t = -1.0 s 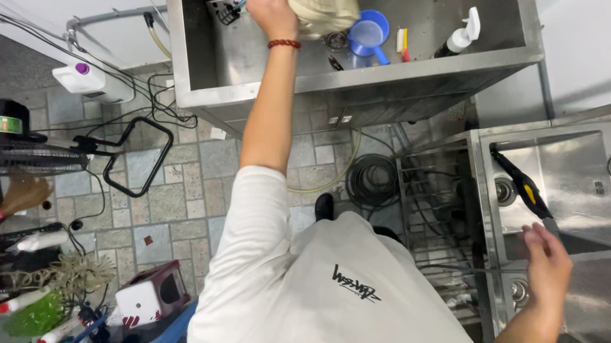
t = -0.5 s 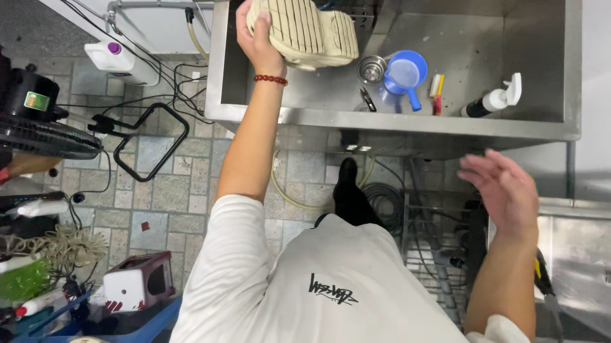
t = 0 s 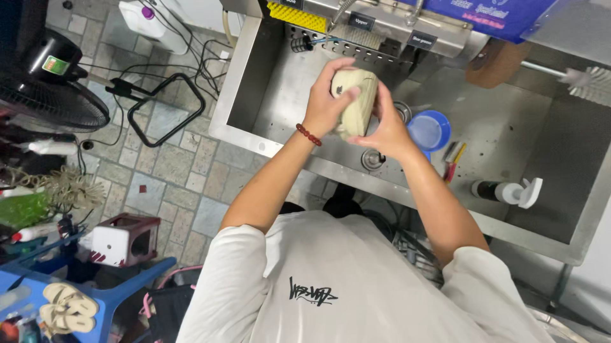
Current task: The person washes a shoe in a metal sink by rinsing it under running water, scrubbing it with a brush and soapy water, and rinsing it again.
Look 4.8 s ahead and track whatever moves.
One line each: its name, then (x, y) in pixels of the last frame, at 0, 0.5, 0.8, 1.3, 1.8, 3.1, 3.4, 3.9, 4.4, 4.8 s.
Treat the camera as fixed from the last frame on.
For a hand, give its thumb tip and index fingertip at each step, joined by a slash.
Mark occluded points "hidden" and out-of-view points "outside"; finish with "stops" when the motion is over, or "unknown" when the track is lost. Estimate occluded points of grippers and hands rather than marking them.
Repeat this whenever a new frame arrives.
cream clog shoe: (353, 101) (335, 91) (307, 92) (297, 100) (285, 93) (313, 90) (328, 98) (336, 95) (336, 90) (339, 85)
yellow scrub brush with red handle: (455, 159) (455, 159) (455, 159) (455, 159) (455, 159) (455, 159) (455, 154) (458, 140) (418, 133) (437, 129)
left hand: (347, 88)/(348, 62) (311, 99)/(319, 95) (286, 101)/(294, 92) (276, 106)/(282, 94) (256, 98)/(269, 72) (291, 97)/(300, 82) (313, 103)/(315, 92) (323, 107)/(323, 94) (319, 100)/(321, 89) (320, 92)/(325, 85)
right hand: (348, 140)/(376, 78) (333, 125)/(358, 72) (373, 136)/(388, 99) (396, 167)/(402, 160) (404, 175)/(405, 170) (436, 188)/(441, 185) (450, 162)/(463, 164) (463, 154)/(465, 145) (422, 142)/(422, 146) (438, 136)/(443, 134)

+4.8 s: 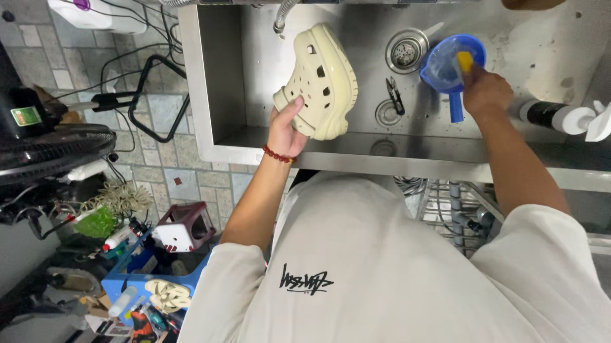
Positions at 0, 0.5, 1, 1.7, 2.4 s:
cream clog shoe: (320, 81) (343, 86) (354, 83) (356, 87) (365, 98)
yellow scrub brush with red handle: (465, 66) (434, 95) (404, 62) (407, 99) (402, 132)
left hand: (298, 103)/(304, 82) (329, 107)/(327, 87) (338, 103)/(337, 80) (341, 102)/(340, 77) (353, 114)/(355, 93)
right hand: (468, 76)/(475, 68) (440, 110)/(455, 86) (398, 105)/(420, 83) (400, 123)/(424, 102) (399, 142)/(423, 125)

